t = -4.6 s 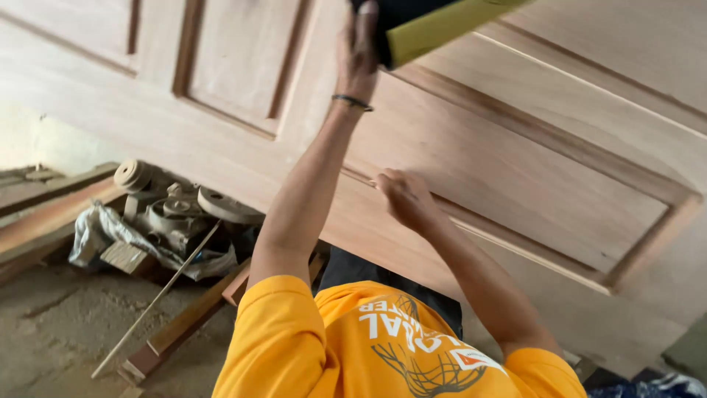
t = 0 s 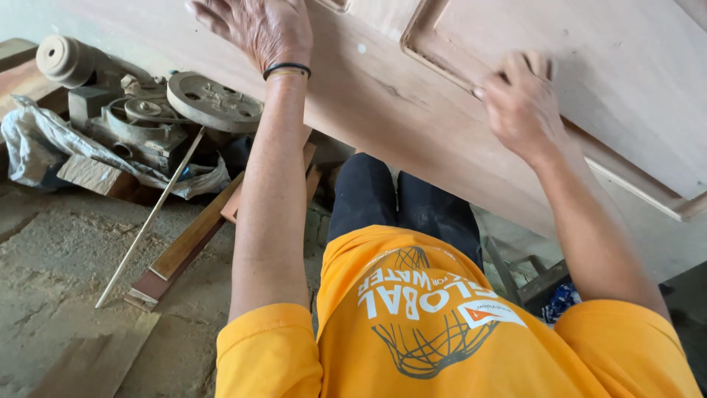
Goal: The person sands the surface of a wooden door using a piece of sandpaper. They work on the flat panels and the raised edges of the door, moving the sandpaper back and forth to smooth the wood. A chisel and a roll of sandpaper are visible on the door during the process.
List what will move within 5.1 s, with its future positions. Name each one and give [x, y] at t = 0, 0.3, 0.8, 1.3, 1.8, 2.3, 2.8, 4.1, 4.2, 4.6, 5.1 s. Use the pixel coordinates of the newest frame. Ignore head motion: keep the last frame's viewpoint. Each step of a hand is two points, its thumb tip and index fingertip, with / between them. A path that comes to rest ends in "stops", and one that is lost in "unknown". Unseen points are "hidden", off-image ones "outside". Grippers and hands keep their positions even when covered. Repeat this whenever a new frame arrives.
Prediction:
small folded piece of reddish sandpaper: [479, 93] [418, 49] [632, 179] [659, 186] [696, 212] outside [684, 204] [476, 67] [524, 92] [459, 49] [453, 52]
right hand: [480, 82]/[491, 93] [432, 47]/[433, 55] [639, 170]/[639, 177] [661, 187]/[655, 177] [698, 208]/[693, 202] outside [690, 202]/[694, 199] [498, 85]/[479, 71] [533, 99]/[512, 79] [474, 65]/[448, 44] [465, 62]/[443, 43]

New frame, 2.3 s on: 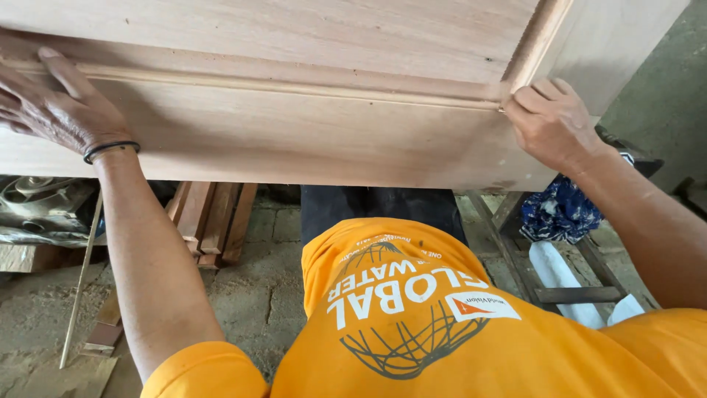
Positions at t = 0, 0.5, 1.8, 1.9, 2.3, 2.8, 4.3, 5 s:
small folded piece of reddish sandpaper: [504, 106] [464, 100] [53, 64] [98, 74] outside outside [404, 76] [407, 91]
left hand: [40, 51]/outside [41, 49]/outside outside outside outside outside [256, 75]/[248, 64] [351, 101]/[342, 84]
right hand: [510, 101]/[499, 96] [471, 95]/[469, 91] [94, 73]/[57, 67] [113, 77]/[77, 65] [29, 67]/outside [9, 70]/outside [410, 90]/[398, 79] [428, 96]/[416, 86]

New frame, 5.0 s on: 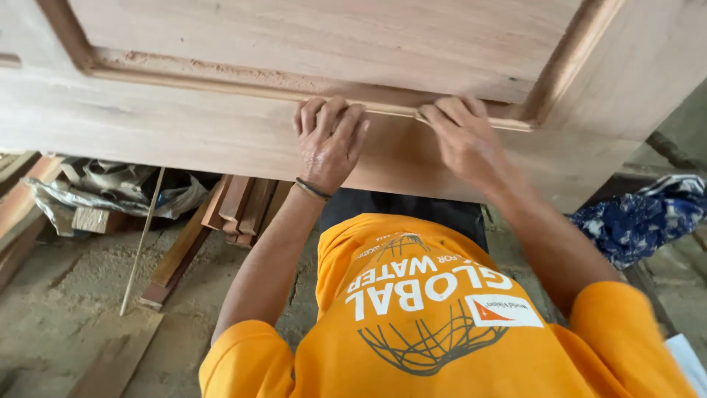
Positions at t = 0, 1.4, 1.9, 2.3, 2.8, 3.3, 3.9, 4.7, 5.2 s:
small folded piece of reddish sandpaper: [422, 116] [41, 70] [5, 104] outside [24, 47] [42, 25] outside outside [85, 16]
left hand: [367, 122]/[360, 107] outside outside/[10, 94] outside [35, 50]/[24, 49] [50, 30]/[41, 41] outside outside [100, 15]/[90, 32]
right hand: [443, 122]/[431, 112] [51, 62]/[46, 64] [86, 127]/[78, 91] [174, 95]/[172, 85] [191, 93]/[189, 89] [187, 92]/[182, 89] [186, 92]/[177, 85] [191, 93]/[181, 85] [178, 88]/[169, 83]

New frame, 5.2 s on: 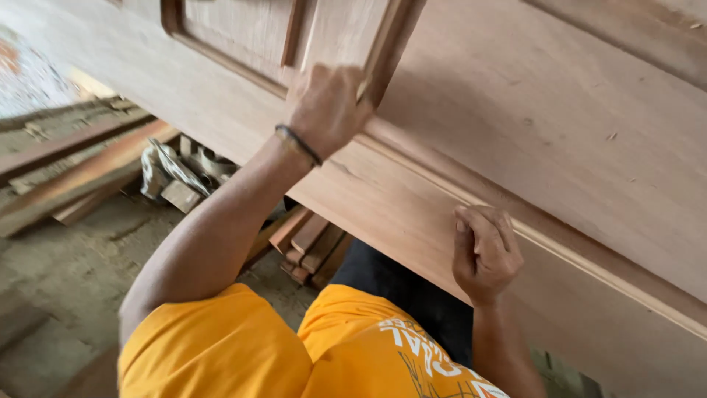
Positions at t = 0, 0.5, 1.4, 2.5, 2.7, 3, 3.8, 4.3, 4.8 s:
small folded piece of reddish sandpaper: [362, 88] [366, 69] [375, 15] [382, 41] [363, 83] [342, 129] hidden hidden [479, 54]
left hand: [379, 94]/[354, 100] [356, 89]/[356, 101] [387, 2]/outside [387, 28]/[385, 44] [405, 106]/[375, 95] [359, 126]/[344, 138] [419, 41]/[403, 58] [438, 21]/[424, 44] [430, 131]/[418, 73]
right hand: [465, 215]/[457, 207] [462, 222]/[457, 216] [464, 222]/[459, 215] [470, 227]/[464, 217] [472, 226]/[466, 220] [470, 227]/[462, 218] [470, 225]/[463, 216] [465, 225]/[460, 218] [465, 60]/[462, 51]

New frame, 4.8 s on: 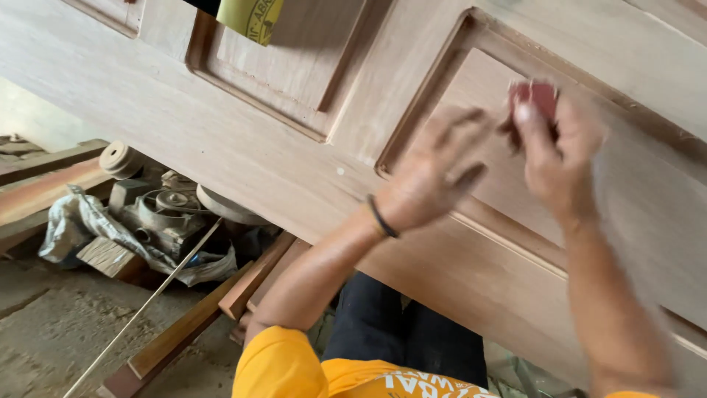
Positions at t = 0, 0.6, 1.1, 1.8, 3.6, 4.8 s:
small folded piece of reddish sandpaper: [534, 102] [498, 37] [473, 22] [623, 107] outside [492, 41]
left hand: [480, 163]/[488, 113] [371, 104]/[351, 69] [368, 100]/[354, 70] [371, 96]/[361, 70] [343, 100]/[351, 88] [387, 100]/[368, 75]
right hand: [525, 105]/[515, 99] [508, 22]/[512, 34] [492, 14]/[495, 25] [619, 94]/[627, 108] outside [527, 40]/[486, 15]

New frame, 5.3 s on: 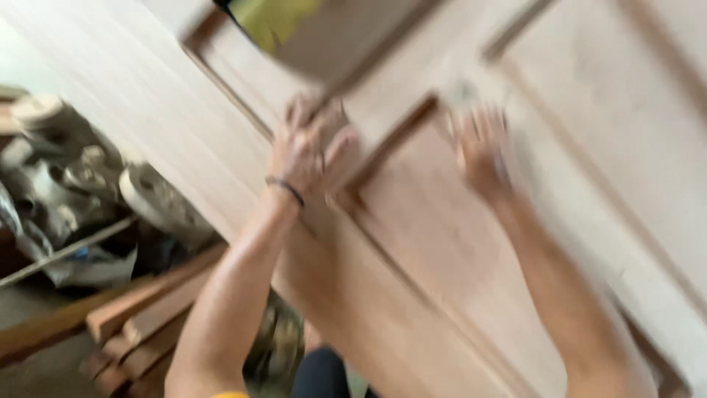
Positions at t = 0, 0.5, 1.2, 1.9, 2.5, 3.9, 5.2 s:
small folded piece of reddish sandpaper: [451, 119] [458, 125] [505, 172] [632, 324] [652, 334] [439, 100] [696, 369]
left hand: [353, 135]/[339, 105] [349, 132]/[336, 106] [357, 127]/[349, 110] [544, 255]/[537, 212] [548, 258]/[538, 220] [501, 240]/[506, 229] [538, 263]/[558, 261]
right hand: [463, 135]/[461, 118] [469, 130]/[465, 139] [515, 179]/[508, 180] [642, 333]/[644, 330] [659, 333]/[660, 339] [450, 113]/[437, 104] [692, 365]/[704, 374]

